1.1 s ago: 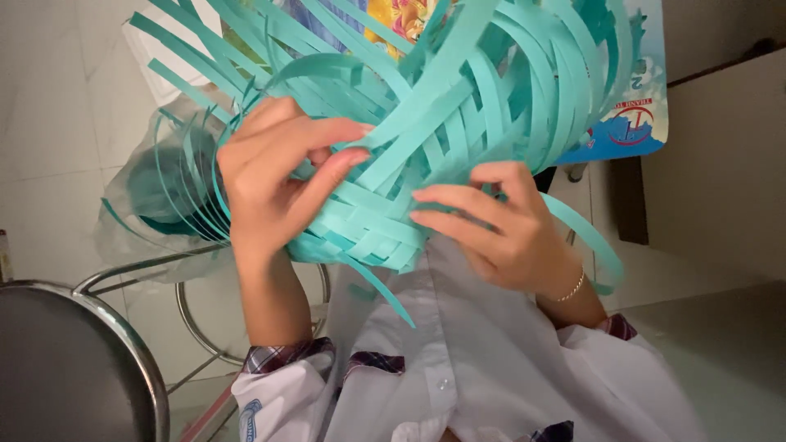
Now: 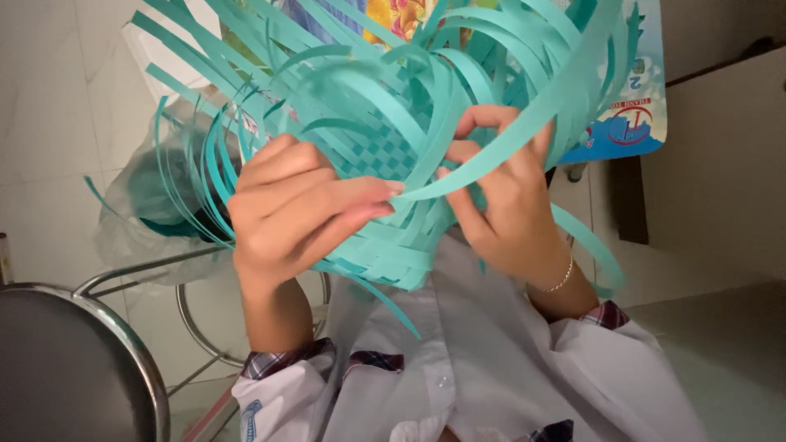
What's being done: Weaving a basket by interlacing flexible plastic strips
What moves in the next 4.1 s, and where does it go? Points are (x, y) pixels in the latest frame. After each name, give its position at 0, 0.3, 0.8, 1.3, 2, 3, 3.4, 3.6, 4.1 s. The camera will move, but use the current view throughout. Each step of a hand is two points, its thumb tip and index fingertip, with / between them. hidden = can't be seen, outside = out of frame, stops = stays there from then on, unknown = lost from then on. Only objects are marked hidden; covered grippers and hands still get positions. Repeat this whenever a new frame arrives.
left hand: (383, 202)/(391, 184) (389, 212)/(395, 189) (393, 183)/(373, 171) (370, 175)/(366, 173) (418, 193)/(412, 176) (403, 167)/(391, 172) (371, 240)/(362, 171) (335, 202)/(346, 195) (363, 244)/(374, 211)
right hand: (447, 167)/(445, 167) (449, 182)/(432, 188) (445, 202)/(439, 212) (427, 211)/(428, 214) (443, 196)/(431, 164) (455, 169)/(453, 172) (452, 155)/(458, 148) stops

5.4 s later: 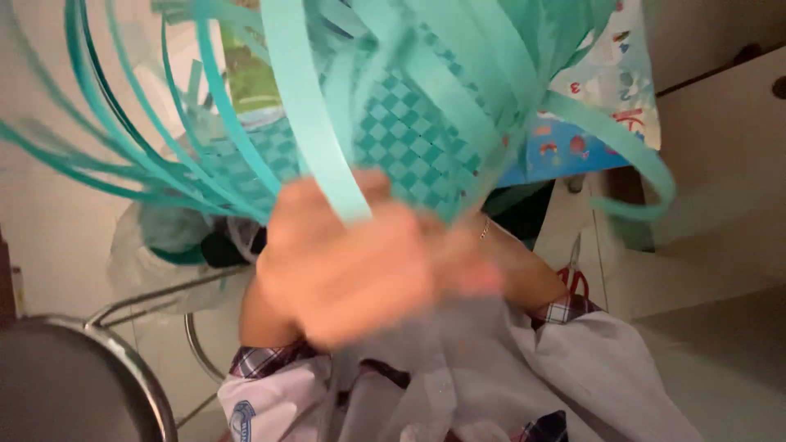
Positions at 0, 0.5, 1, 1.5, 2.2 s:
teal plastic strip basket: (399, 129) (433, 60) (432, 34) (411, 53) (391, 48)
left hand: (489, 275)/(460, 242) (406, 31)/(399, 49) (386, 10)/(377, 22) (375, 37)/(368, 52) (337, 17)/(337, 32)
right hand: (477, 149)/(442, 129) (511, 99)/(481, 60) (460, 103)/(491, 73) (427, 121)/(488, 69) (414, 139)/(447, 97)

